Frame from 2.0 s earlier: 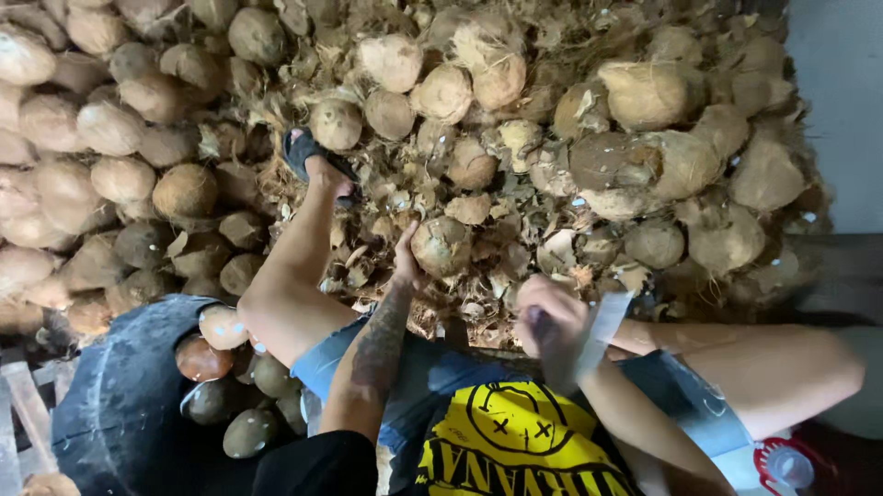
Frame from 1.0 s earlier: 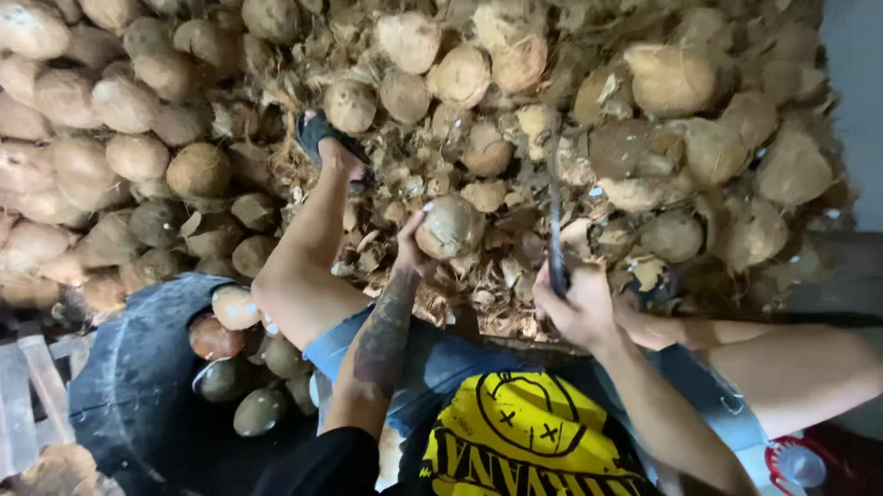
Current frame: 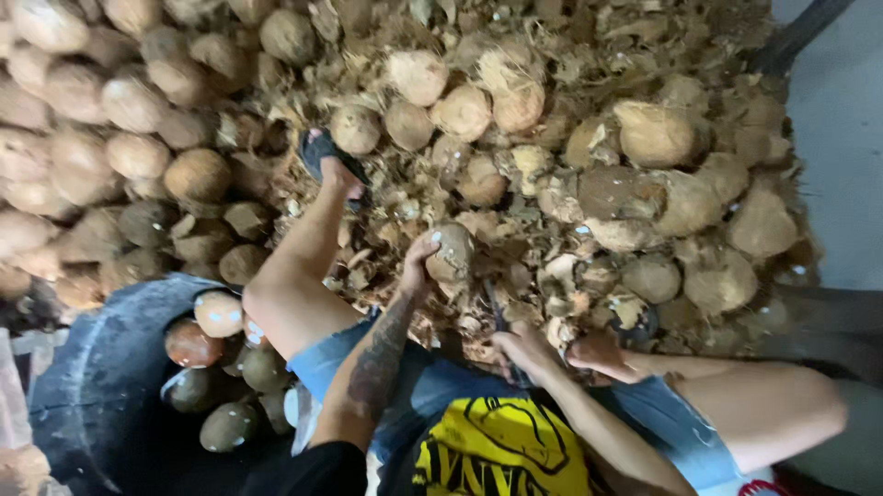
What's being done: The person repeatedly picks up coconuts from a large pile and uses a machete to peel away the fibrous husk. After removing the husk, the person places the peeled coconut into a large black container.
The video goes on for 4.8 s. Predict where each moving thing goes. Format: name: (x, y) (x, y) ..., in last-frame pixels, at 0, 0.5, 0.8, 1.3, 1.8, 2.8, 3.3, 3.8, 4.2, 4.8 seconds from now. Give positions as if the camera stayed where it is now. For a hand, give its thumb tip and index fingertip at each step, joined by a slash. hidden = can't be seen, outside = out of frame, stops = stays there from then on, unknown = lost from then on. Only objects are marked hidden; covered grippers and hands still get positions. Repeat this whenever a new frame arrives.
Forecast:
curved machete: (497, 314) (507, 318) (579, 288) (556, 278) (519, 282) (484, 283) (505, 251) (485, 284) (626, 298) (675, 363)
left hand: (442, 243)/(441, 230) (424, 235)/(444, 239) (433, 232)/(449, 241) (416, 224)/(439, 227) (417, 230)/(441, 229) (438, 233)/(436, 228) (412, 227)/(437, 220) (430, 229)/(448, 237) stops
right hand: (485, 344)/(490, 338) (500, 347)/(505, 354) (507, 324)/(518, 350) (525, 318)/(528, 351) (521, 340)/(526, 355) (485, 335)/(490, 334) (483, 326)/(485, 332) (521, 317)/(514, 336) (522, 323)/(527, 337) (526, 342)/(528, 344)

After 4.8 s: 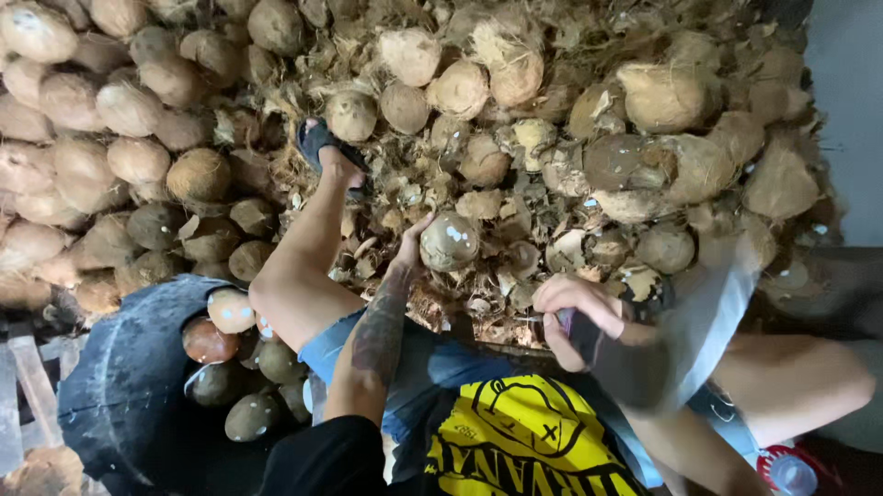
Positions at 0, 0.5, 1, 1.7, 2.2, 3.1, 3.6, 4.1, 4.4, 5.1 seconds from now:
curved machete: (690, 338) (610, 282) (549, 281) (647, 306) (558, 260) (498, 289) (502, 249) (507, 278) (566, 245) (683, 360)
left hand: (436, 211)/(457, 217) (438, 209)/(463, 219) (431, 211)/(457, 218) (431, 214)/(452, 218) (425, 214)/(449, 213) (438, 225)/(438, 212) (419, 218)/(442, 209) (433, 213)/(452, 223) (429, 214)/(450, 218) (435, 221)/(439, 218)
right hand: (535, 323)/(537, 325) (527, 336)/(535, 339) (535, 339)/(541, 346) (531, 328)/(536, 333) (531, 316)/(536, 325) (495, 331)/(507, 339) (478, 330)/(487, 343) (515, 323)/(524, 338) (527, 327)/(533, 339) (528, 329)/(530, 332)

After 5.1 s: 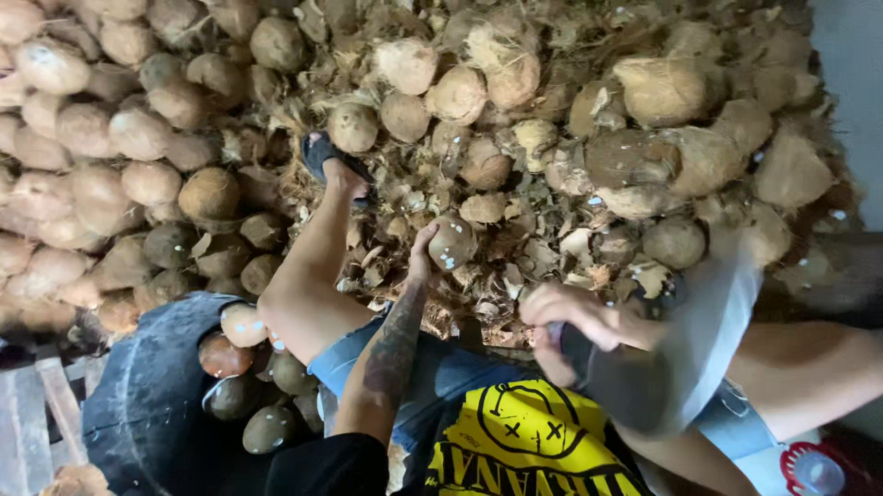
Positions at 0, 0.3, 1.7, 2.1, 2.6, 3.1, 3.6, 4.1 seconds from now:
curved machete: (690, 351) (502, 279) (565, 306) (550, 258) (499, 268) (508, 279) (513, 236) (507, 190)
left hand: (437, 225)/(441, 222) (442, 234)/(446, 213) (424, 222)/(443, 218) (434, 213)/(454, 222) (422, 207)/(447, 212) (422, 206)/(450, 208) (419, 207)/(448, 207) (414, 208)/(435, 208)
right hand: (531, 328)/(533, 330) (503, 341)/(519, 359) (535, 328)/(542, 329) (534, 321)/(537, 321) (525, 325)/(530, 303) (517, 316)/(529, 307) (517, 279)/(530, 276) (503, 223)/(515, 221)

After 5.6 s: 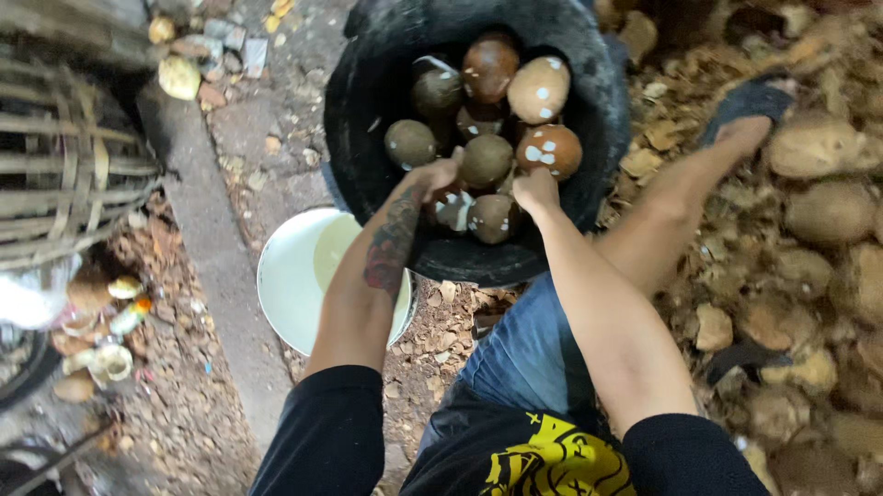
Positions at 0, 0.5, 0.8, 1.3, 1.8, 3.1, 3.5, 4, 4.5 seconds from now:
curved machete: (742, 358) (742, 358) (742, 358) (742, 358) (742, 358) (663, 366) (688, 397) (736, 383) (850, 475)
brown fibrous coconut: outside outside outside (819, 489) (784, 396) (720, 350) (728, 339) (739, 329) (765, 427)
left hand: (467, 142)/(475, 184) (690, 134)/(656, 178) (865, 345)/(803, 343) (844, 293)/(775, 306) (814, 391)/(822, 369) (754, 325)/(715, 316) (766, 328)/(722, 308) (767, 297)/(743, 296) (812, 403)/(770, 388)
right hand: (515, 185)/(518, 190) (821, 285)/(831, 274) (857, 481)/(865, 475) (780, 468)/(852, 471) (730, 405)/(802, 385) (620, 389)/(608, 404) (662, 415)/(650, 417) (689, 395)/(695, 405) (845, 441)/(789, 433)

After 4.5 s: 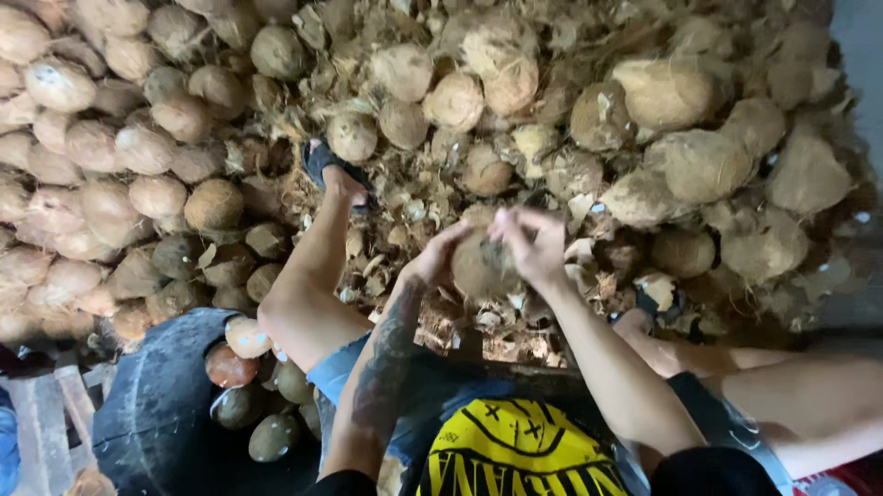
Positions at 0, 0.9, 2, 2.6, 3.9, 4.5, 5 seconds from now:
curved machete: (531, 209) hidden (538, 224) (577, 191) (499, 284) (512, 324) (502, 305)
brown fibrous coconut: (483, 266) (526, 252) (451, 233) (447, 259) (454, 252) (454, 260) (449, 253)
left hand: (474, 221)/(492, 224) (505, 238)/(536, 214) (429, 220)/(454, 202) (426, 241)/(440, 237) (431, 231)/(442, 220) stops
right hand: (493, 215)/(494, 246) (629, 83)/(620, 117) (526, 263)/(545, 244) (524, 296)/(535, 315) (512, 350)/(520, 359) (495, 359)/(510, 368) (497, 359)/(513, 369)

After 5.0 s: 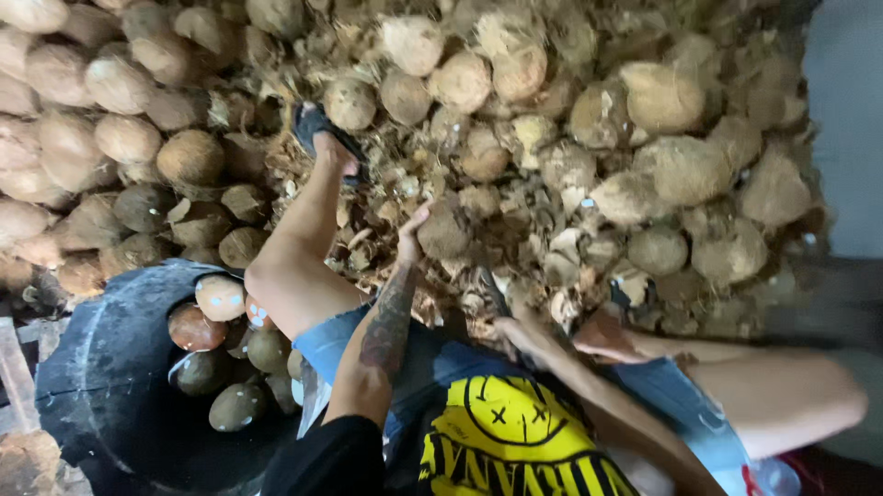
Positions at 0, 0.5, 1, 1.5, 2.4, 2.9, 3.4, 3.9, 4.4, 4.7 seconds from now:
curved machete: (491, 287) (485, 263) (690, 404) (535, 257) (516, 295) (504, 289) (486, 267) (615, 323) (692, 394) (525, 266)
left hand: (429, 210)/(437, 198) (429, 207)/(437, 196) (419, 213)/(445, 207) (422, 206)/(442, 211) (414, 198)/(438, 207) (423, 205)/(443, 206) (427, 207)/(444, 209) (422, 213)/(439, 212) (431, 213)/(442, 213) (421, 217)/(430, 214)
right hand: (485, 336)/(499, 347) (489, 334)/(506, 328) (536, 356)/(561, 369) (518, 326)/(525, 331) (500, 324)/(513, 323) (507, 330)/(517, 335) (497, 327)/(511, 322) (500, 320)/(503, 305) (531, 322)/(537, 334) (516, 317)/(522, 336)

